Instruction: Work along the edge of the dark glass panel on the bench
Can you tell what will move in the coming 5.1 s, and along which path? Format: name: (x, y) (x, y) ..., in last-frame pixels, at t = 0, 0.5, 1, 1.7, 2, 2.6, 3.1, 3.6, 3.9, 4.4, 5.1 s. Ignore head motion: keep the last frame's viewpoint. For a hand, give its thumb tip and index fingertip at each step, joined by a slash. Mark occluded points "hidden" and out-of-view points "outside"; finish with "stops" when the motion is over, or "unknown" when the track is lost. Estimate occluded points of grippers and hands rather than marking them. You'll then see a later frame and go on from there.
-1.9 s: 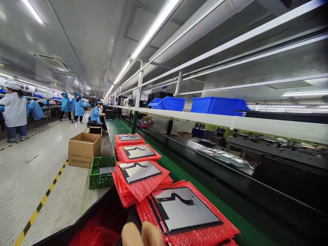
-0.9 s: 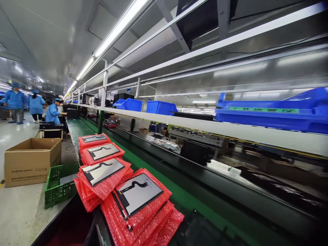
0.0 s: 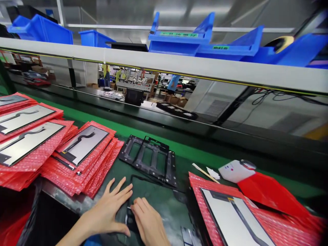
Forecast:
small metal blade: (129, 208) (130, 208) (130, 207) (129, 207) (130, 208) (129, 211) (129, 210) (130, 211) (129, 210) (129, 211) (131, 214)
left hand: (130, 237)/(134, 190) (128, 237)/(134, 192) (127, 227)/(134, 192) (128, 235)/(133, 192) (127, 236)/(133, 192) (127, 236)/(133, 192) (127, 236)/(134, 191) (127, 235)/(133, 191) (128, 233)/(134, 190) stops
right hand: (138, 211)/(132, 212) (138, 213)/(131, 213) (138, 212)/(131, 212) (137, 213)/(132, 213) (137, 212)/(132, 214) (136, 212)/(132, 216) (136, 213)/(132, 216) (136, 212)/(132, 214) (135, 212)/(130, 212) (133, 210)/(132, 217) (134, 213)/(134, 220)

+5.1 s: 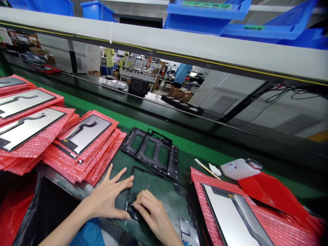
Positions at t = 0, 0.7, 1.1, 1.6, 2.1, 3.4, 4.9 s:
small metal blade: (132, 204) (131, 202) (130, 200) (129, 203) (131, 210) (156, 210) (127, 211)
left hand: (128, 220)/(135, 182) (129, 221)/(135, 182) (128, 222)/(135, 182) (128, 223)/(134, 182) (128, 223)/(135, 182) (127, 195)/(134, 185) (126, 202)/(135, 184)
right hand: (136, 204)/(135, 210) (136, 202)/(134, 203) (134, 202)/(132, 204) (133, 201)/(134, 207) (135, 207)/(136, 215) (161, 209)/(161, 217) (132, 211)/(132, 215)

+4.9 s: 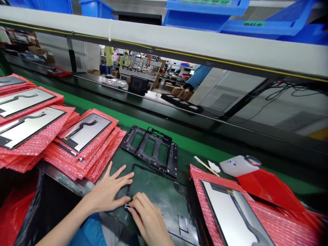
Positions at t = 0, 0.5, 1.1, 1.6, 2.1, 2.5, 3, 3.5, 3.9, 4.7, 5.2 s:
small metal blade: (128, 207) (128, 209) (140, 204) (138, 202) (129, 208) (127, 208) (126, 207) (129, 209) (127, 206) stops
left hand: (126, 198)/(135, 180) (126, 198)/(135, 179) (128, 199)/(134, 183) (135, 197)/(133, 200) (124, 182)/(127, 173) (127, 194)/(134, 182) stops
right hand: (133, 206)/(132, 210) (132, 206)/(134, 215) (145, 202)/(145, 210) (141, 202)/(141, 208) (134, 207)/(131, 209) (131, 207)/(130, 210) (130, 205)/(131, 211) (133, 206)/(135, 212) (131, 207)/(130, 209) (132, 206)/(134, 212) (133, 206)/(132, 208)

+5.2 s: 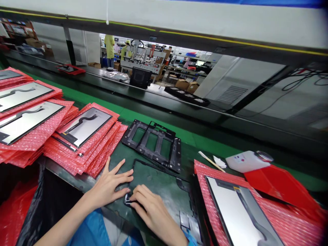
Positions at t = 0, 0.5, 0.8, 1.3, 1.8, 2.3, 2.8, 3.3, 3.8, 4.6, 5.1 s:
black-bordered glass panel: (161, 198) (161, 198) (161, 198) (161, 198) (161, 198) (161, 198) (156, 201) (149, 191) (148, 187) stops
small metal blade: (128, 202) (126, 203) (128, 203) (131, 206) (129, 204) (126, 202) (142, 198) (124, 182) (119, 178) stops
left hand: (128, 190)/(134, 179) (127, 189)/(134, 179) (127, 189)/(134, 179) (128, 190)/(134, 179) (127, 190)/(134, 179) (126, 187)/(134, 179) (124, 172)/(136, 167) (117, 186)/(112, 174) (120, 186)/(120, 173) (121, 189)/(125, 168) (120, 191)/(126, 167)
right hand: (134, 202)/(132, 204) (131, 201)/(132, 206) (132, 201)/(132, 207) (136, 203)/(137, 209) (134, 203)/(133, 206) (131, 200)/(130, 202) (153, 197)/(145, 197) (129, 183)/(127, 185) (126, 178)/(122, 182) stops

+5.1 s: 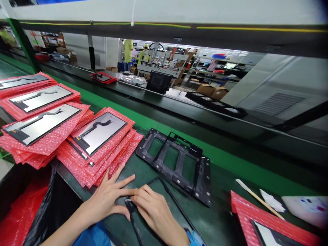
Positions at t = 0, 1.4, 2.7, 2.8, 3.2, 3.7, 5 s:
small metal blade: (128, 200) (130, 206) (132, 209) (132, 209) (131, 208) (130, 207) (159, 235)
left hand: (129, 216)/(139, 187) (133, 199)/(144, 195) (133, 201)/(144, 195) stops
right hand: (135, 201)/(131, 203) (137, 209)/(131, 211) (141, 210)/(136, 211) (140, 210)/(136, 212) (138, 209)/(135, 211) (138, 207)/(134, 211) (165, 228)/(166, 238)

